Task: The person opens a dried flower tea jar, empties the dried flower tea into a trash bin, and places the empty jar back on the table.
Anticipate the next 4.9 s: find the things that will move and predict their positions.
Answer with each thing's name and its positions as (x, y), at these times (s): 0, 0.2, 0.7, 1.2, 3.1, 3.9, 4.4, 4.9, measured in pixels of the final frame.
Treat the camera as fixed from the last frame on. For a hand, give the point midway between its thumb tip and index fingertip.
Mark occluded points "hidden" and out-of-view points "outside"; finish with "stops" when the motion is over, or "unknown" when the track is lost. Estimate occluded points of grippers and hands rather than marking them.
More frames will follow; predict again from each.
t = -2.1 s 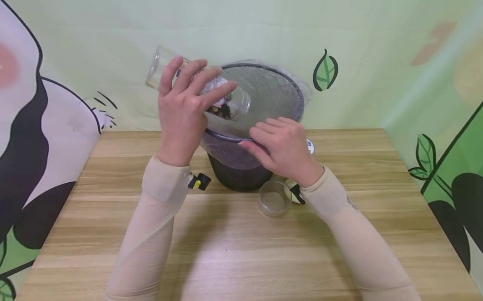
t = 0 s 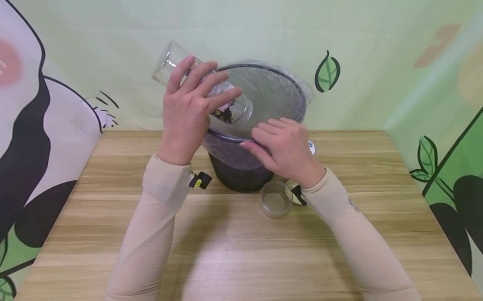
left hand: (222, 89) (223, 89) (223, 90) (223, 89) (231, 94) (232, 99) stops

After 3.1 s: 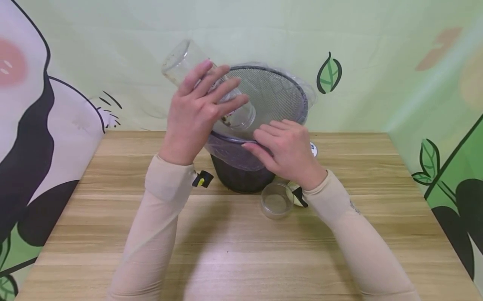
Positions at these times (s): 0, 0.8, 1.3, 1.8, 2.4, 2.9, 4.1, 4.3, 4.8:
tall clear jar with pink label: (211, 87) (211, 86) (212, 86) (213, 86) (213, 86) (213, 86) (196, 87) (187, 98) (174, 144)
left hand: (233, 96) (235, 101) (235, 102) (236, 101) (229, 101) (228, 101) (190, 91) (189, 105) (183, 142)
right hand: (252, 147) (252, 147) (252, 147) (252, 147) (252, 147) (252, 147) (246, 131) (235, 131) (196, 160)

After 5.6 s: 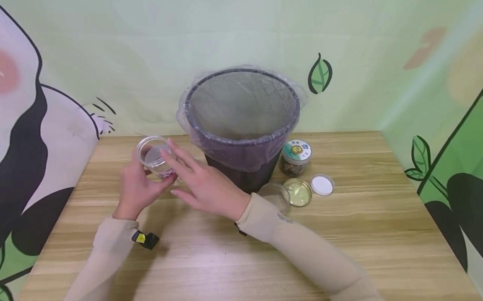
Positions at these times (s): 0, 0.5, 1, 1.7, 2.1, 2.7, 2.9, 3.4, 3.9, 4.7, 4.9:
tall clear jar with pink label: (160, 161) (163, 161) (167, 161) stops
short wide jar of dried flower tea: (295, 162) (295, 162) (295, 162) (295, 162) (295, 162) (295, 162) (295, 162) (295, 162) (295, 161) (303, 156) (308, 158)
jar lid with sunflower sticker: (297, 150) (297, 150) (297, 150) (297, 150) (297, 150) (297, 150) (297, 150) (297, 150) (297, 150) (306, 144) (313, 146)
left hand: (169, 158) (173, 158) (174, 159) (177, 158) (176, 160) (187, 174) (217, 183) (282, 191) (295, 173) (289, 165) (291, 166)
right hand: (171, 170) (173, 167) (174, 164) (178, 162) (179, 162) (198, 182) (219, 186) (281, 166) (290, 150) (293, 144) (299, 147)

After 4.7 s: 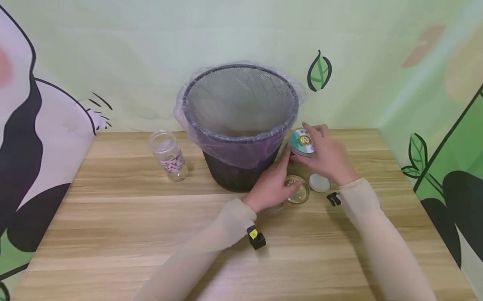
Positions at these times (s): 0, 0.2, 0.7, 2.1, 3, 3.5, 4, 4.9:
short wide jar of dried flower tea: (301, 154) (307, 156) (294, 179) (243, 207) (244, 210) stops
jar lid with sunflower sticker: (304, 141) (312, 144) (299, 171) (245, 200) (246, 204) (246, 202) (246, 202) (248, 207)
left hand: (287, 162) (289, 163) (289, 174) (247, 198) (247, 202) (246, 201) (246, 200) (248, 205)
right hand: (291, 142) (297, 144) (285, 171) (232, 199) (231, 205) (232, 201) (232, 201) (233, 208)

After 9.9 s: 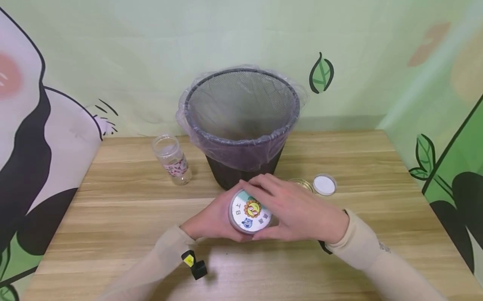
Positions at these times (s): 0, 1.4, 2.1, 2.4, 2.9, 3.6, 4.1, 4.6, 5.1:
jar lid with sunflower sticker: (251, 210) (252, 209) (259, 204) (267, 197) (282, 188) (298, 172) (302, 164) (308, 153) (309, 152)
right hand: (243, 207) (242, 206) (250, 201) (256, 195) (270, 188) (286, 171) (291, 163) (299, 152) (298, 152)

